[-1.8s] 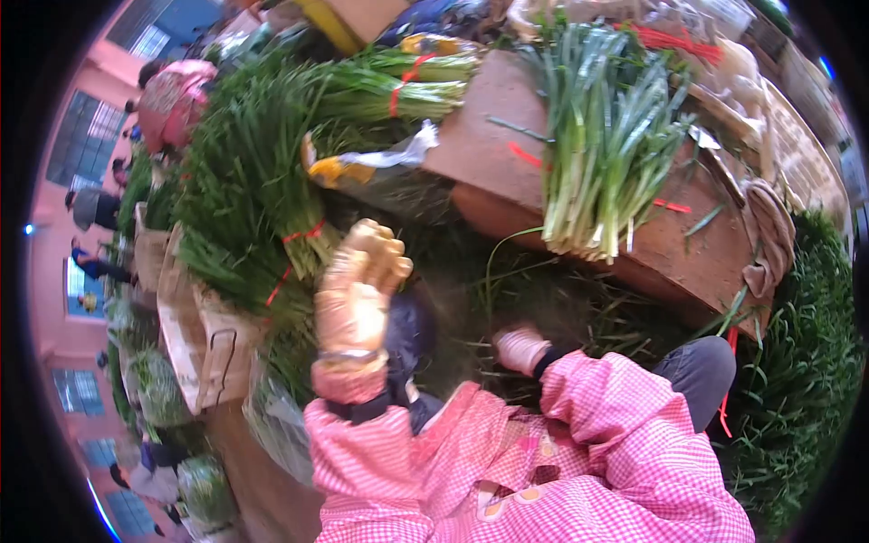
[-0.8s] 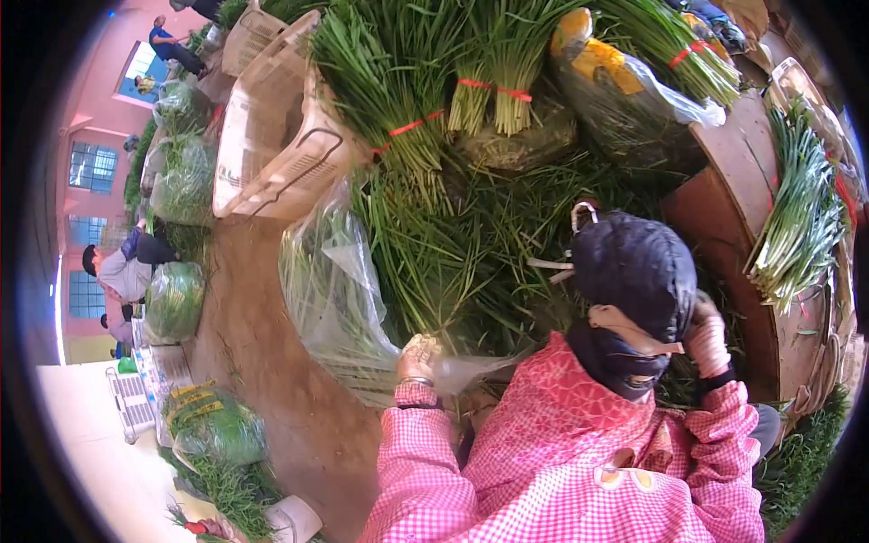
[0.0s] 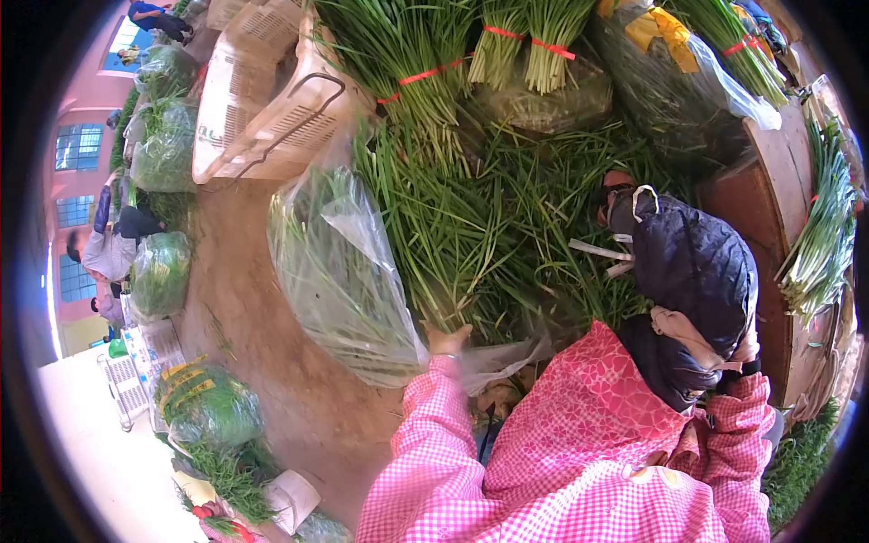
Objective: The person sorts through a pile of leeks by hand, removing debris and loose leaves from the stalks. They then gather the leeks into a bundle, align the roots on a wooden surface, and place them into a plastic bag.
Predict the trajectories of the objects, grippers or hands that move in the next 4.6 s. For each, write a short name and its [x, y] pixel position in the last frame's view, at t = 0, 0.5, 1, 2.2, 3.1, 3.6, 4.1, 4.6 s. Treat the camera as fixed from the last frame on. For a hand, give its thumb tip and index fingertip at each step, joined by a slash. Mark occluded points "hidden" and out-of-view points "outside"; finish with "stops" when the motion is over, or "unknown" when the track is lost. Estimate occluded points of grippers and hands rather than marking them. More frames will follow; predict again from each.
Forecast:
bunch of green leeks: [432, 278] [432, 278] [421, 255] [411, 255] [398, 242] [404, 237] [377, 236] [392, 227]
left hand: [470, 325]/[419, 319] [433, 305]/[405, 307] [436, 300]/[417, 298] [432, 301]/[398, 288] [418, 301]/[413, 303] [407, 291]/[400, 286] [394, 290]/[403, 292] [426, 264]/[433, 262]
right hand: [695, 308]/[684, 299] [676, 322]/[665, 317] [678, 328]/[667, 325] [569, 238]/[556, 242] [481, 299]/[479, 289] [487, 300]/[483, 286] [475, 252]/[480, 250] [418, 282]/[432, 282]

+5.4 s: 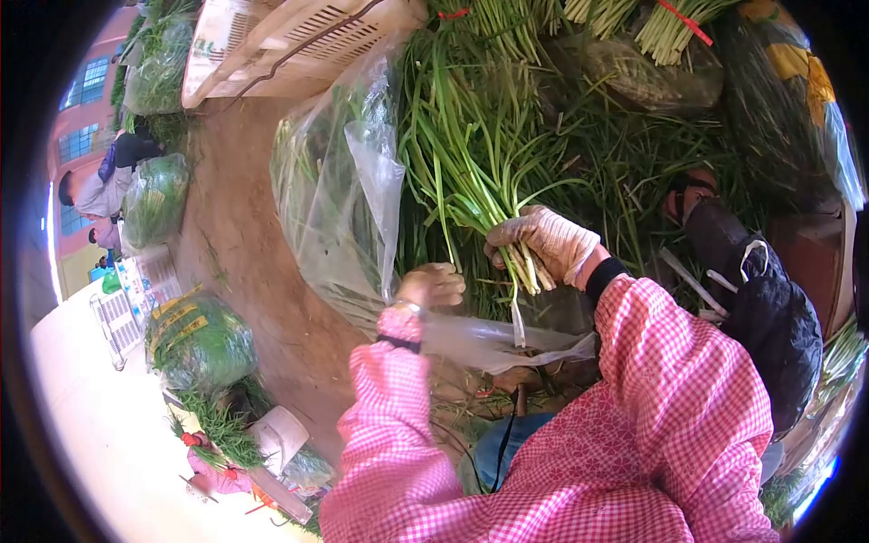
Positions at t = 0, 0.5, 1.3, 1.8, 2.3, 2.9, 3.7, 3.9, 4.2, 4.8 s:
bunch of green leeks: [482, 197] [482, 185] [484, 186] [479, 193] [485, 189] [508, 144] [552, 125] [581, 113] [764, 90] [831, 172]
pile of loose leeks: [468, 136] [468, 136] [468, 136] [468, 136] [468, 136] [472, 158] [502, 193] [513, 174] [543, 166] [710, 366]
left hand: [436, 263]/[444, 265] [441, 240]/[432, 230] [418, 225]/[429, 227] [427, 233]/[442, 229] [493, 277]/[486, 269] [516, 206]/[463, 190] [578, 193]/[541, 178] [586, 198]/[544, 174] [588, 212]/[537, 170] [589, 220]/[537, 181]
right hand: [492, 237]/[493, 242] [491, 225]/[489, 236] [491, 228]/[491, 238] [490, 247]/[487, 249] [482, 250]/[480, 249] [526, 220]/[520, 212] [555, 170]/[558, 176] [592, 145]/[598, 152] [816, 181]/[739, 167] [852, 297]/[822, 240]

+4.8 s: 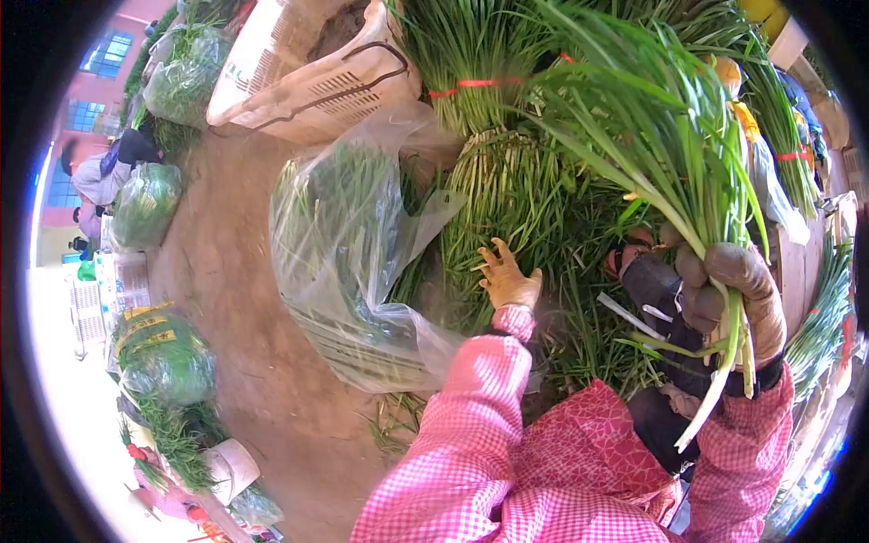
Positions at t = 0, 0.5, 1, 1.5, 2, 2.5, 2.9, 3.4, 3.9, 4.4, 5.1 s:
bunch of green leeks: [679, 176] [690, 183] [679, 205] [723, 236] [767, 265] [766, 345] [785, 378] [775, 433] [757, 443] hidden hidden
left hand: [533, 271]/[490, 238] [489, 272]/[446, 265] [547, 259]/[581, 259] [690, 320]/[725, 238] [736, 401]/[741, 365] [674, 223]/[739, 226] [768, 225]/[783, 189] unknown
right hand: [717, 252]/[686, 228] [716, 249]/[687, 220] [662, 297]/[657, 282] [786, 341]/[794, 323] [817, 326]/[827, 305] [798, 442]/[819, 413] [780, 466]/[801, 446] [723, 451]/[763, 426] [733, 525]/[805, 400] unknown

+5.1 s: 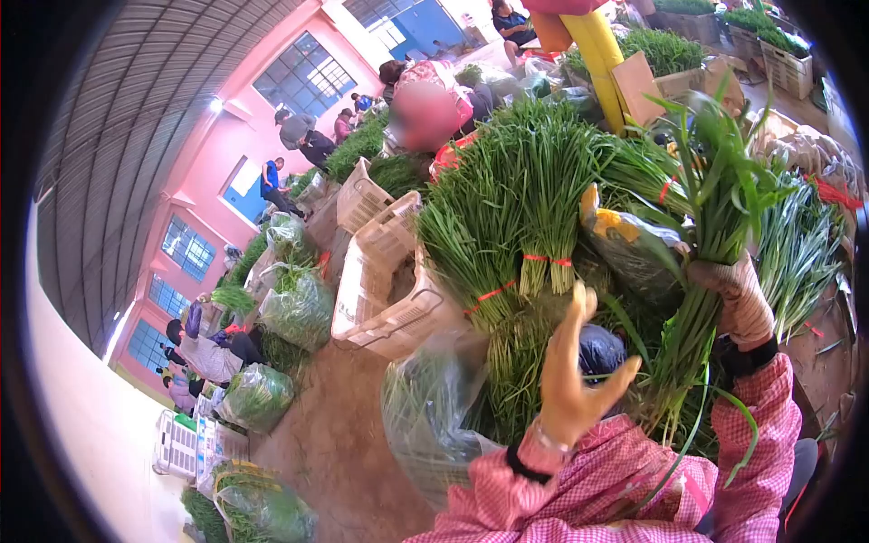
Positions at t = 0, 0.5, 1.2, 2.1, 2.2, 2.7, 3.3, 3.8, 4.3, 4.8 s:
bunch of green leeks: [709, 265] [668, 267] [672, 274] [598, 316] [605, 322] [628, 337] [557, 367] [541, 380] [547, 393] [554, 383]
left hand: [637, 364]/[587, 298] [672, 360]/[669, 298] [658, 290]/[654, 256] [507, 234]/[525, 232] [506, 245]/[525, 243] [547, 277]/[562, 265] [441, 334]/[452, 317] [437, 349]/[455, 338] [458, 342]/[476, 342] [445, 321]/[446, 334]
right hand: [699, 275]/[691, 240] [667, 311]/[654, 271] [687, 300]/[676, 242] [692, 412]/[685, 387] [711, 390]/[704, 357] [685, 341]/[676, 333] [714, 403]/[722, 389] [695, 415]/[693, 405] [638, 364]/[641, 339] [708, 408]/[717, 374]

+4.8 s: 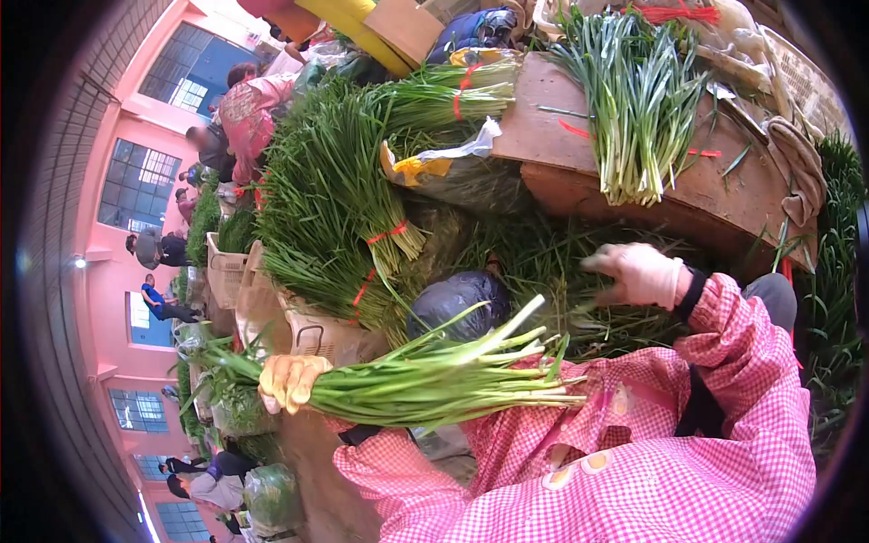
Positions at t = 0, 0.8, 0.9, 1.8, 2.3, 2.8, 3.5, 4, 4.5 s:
bunch of green leeks: [401, 383] [325, 389] [317, 392] [301, 374] [371, 291] [341, 245] [339, 213] [416, 366] [420, 373]
left hand: [264, 393]/[275, 401] [210, 398]/[245, 406] [213, 394]/[248, 401] [177, 324]/[196, 345] [206, 270]/[217, 241] [195, 247]/[211, 233] [196, 201]/[210, 187] [311, 368]/[320, 352] [322, 386]/[332, 378]
right hand: [603, 310]/[595, 268] [508, 351]/[488, 311] [517, 321]/[499, 313] [472, 330]/[437, 373] [612, 261]/[523, 293] [634, 317]/[626, 310] [489, 312]/[497, 279] [503, 334]/[493, 304] [490, 319]/[485, 300]

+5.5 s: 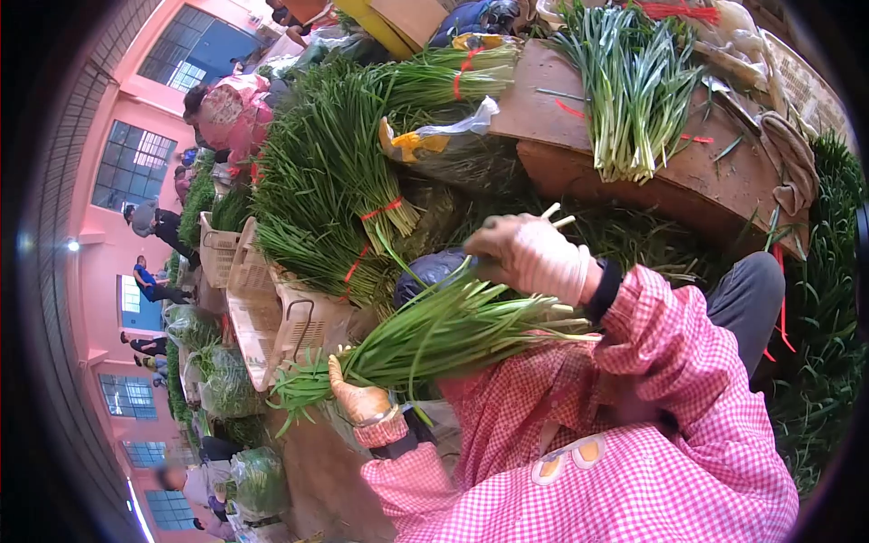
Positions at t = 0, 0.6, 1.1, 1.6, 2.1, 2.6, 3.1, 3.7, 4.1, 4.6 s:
bunch of green leeks: [428, 337] [439, 332] [449, 331] [461, 324] [431, 337] [421, 342] [421, 342] [423, 354] [417, 356] [413, 352]
left hand: [329, 355]/[340, 351] [343, 356]/[358, 345] [355, 356]/[370, 348] [367, 358]/[387, 345] [339, 366]/[350, 353] [320, 351]/[328, 337] [323, 350]/[331, 340] [311, 347]/[326, 344] [303, 363]/[314, 367] [298, 348]/[307, 352]
right hand: [480, 286]/[476, 270] [490, 267]/[503, 254] [555, 181]/[544, 179] [596, 271]/[583, 235] [616, 262]/[611, 245] [517, 277]/[515, 272] [485, 265]/[474, 268] [457, 268]/[437, 255] [486, 302]/[482, 299] [466, 308]/[459, 273]

